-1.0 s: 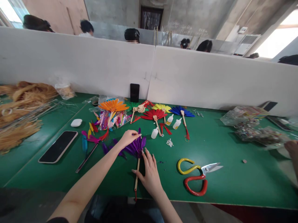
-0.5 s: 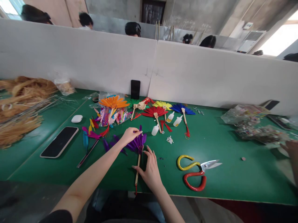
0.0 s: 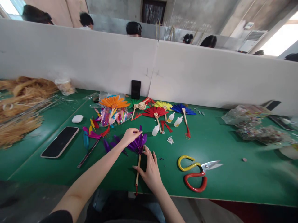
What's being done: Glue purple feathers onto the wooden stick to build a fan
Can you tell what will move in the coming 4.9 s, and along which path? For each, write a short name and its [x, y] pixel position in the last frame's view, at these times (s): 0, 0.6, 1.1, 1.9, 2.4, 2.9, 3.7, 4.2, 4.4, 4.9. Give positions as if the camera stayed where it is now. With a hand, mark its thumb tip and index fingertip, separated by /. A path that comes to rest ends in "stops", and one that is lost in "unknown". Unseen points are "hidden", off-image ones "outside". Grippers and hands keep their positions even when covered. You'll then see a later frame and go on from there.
purple feather: [141, 131] [141, 133] [140, 128] [144, 140] [156, 141] [155, 141] [151, 140] [149, 140] stops
left hand: [143, 131]/[140, 137] [143, 133]/[139, 138] [143, 125]/[140, 130] [144, 137]/[143, 141] [139, 163]/[141, 166] [138, 178]/[145, 169] [141, 171]/[142, 154] stops
right hand: [136, 166]/[142, 152] [136, 166]/[141, 150] [136, 166]/[143, 149] [142, 149]/[141, 155] [150, 145]/[148, 150] [150, 140]/[149, 144] [145, 141]/[150, 137] [146, 140]/[150, 132] stops

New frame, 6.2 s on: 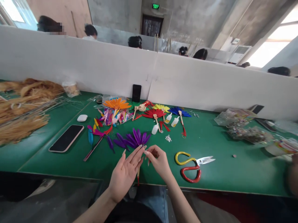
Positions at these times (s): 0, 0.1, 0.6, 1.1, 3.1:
left hand: [126, 153]/[141, 146] [126, 157]/[142, 149] [127, 194]/[140, 175] [122, 180]/[134, 166] [149, 142]/[150, 140]
right hand: [146, 151]/[147, 154] [143, 155]/[144, 158] [133, 179]/[138, 179] [142, 170]/[140, 175] unknown

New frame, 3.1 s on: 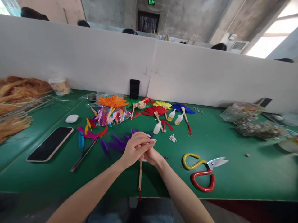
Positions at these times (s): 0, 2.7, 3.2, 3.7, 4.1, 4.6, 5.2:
purple feather: [105, 147] [105, 147] [105, 147] [105, 147] [105, 147] [105, 147] [99, 152]
left hand: [151, 146]/[153, 143] [160, 141]/[167, 135] [157, 140]/[160, 131] [149, 140]/[149, 130] [109, 140]/[110, 132] [106, 145]/[101, 135] [100, 150]/[103, 136]

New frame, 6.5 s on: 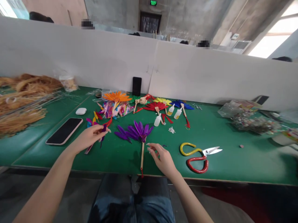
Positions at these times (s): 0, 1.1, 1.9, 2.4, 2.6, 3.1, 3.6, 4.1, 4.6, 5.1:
purple feather: [103, 133] [141, 122] [143, 125] [141, 120] [139, 118] [139, 119] [138, 121] [136, 121] [137, 122] [135, 125]
left hand: [107, 134]/[109, 132] [143, 118]/[143, 118] [147, 123]/[146, 122] [143, 116]/[143, 117] [140, 113]/[139, 113] [141, 115]/[140, 115] [140, 115]/[139, 116] [138, 114]/[136, 113] [140, 116]/[138, 118] [135, 117]/[132, 119]
right hand: [150, 151]/[147, 147] [143, 148]/[143, 138] unknown

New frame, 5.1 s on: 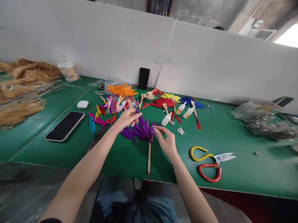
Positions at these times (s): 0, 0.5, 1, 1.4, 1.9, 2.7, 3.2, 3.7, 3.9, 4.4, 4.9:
purple feather: [153, 129] [159, 128] [157, 129] [158, 128] [157, 129] [157, 129] [157, 129] [158, 131] [156, 132] [155, 138] [154, 140]
left hand: [143, 115]/[139, 118] [141, 116]/[139, 119] [143, 118]/[140, 121] [142, 120]/[138, 123] [142, 121]/[139, 123] [134, 127]/[134, 127] [135, 127]/[136, 127] [144, 122]/[139, 124] [145, 122]/[140, 124] [145, 121]/[140, 123] [143, 120]/[140, 121]
right hand: [155, 131]/[153, 128] [158, 133]/[153, 132] [157, 136]/[152, 130] [154, 139]/[147, 132] [153, 140]/[146, 136] [154, 140]/[147, 137] [153, 140]/[148, 137] [158, 137]/[155, 139] [157, 138]/[153, 139] [156, 143]/[151, 142] [155, 146]/[150, 142]

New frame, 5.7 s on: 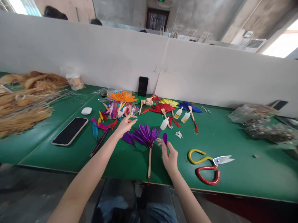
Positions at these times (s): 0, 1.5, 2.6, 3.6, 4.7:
purple feather: [165, 139] [146, 154] [146, 157] [152, 150] [163, 136]
left hand: [137, 121]/[137, 119] [138, 130]/[135, 133] [135, 135]/[131, 135] [142, 151]/[145, 148] [145, 150]/[151, 141]
right hand: [163, 144]/[159, 142] [150, 160]/[143, 155] [151, 160]/[144, 155] [154, 157]/[148, 151] [158, 137]/[159, 137]

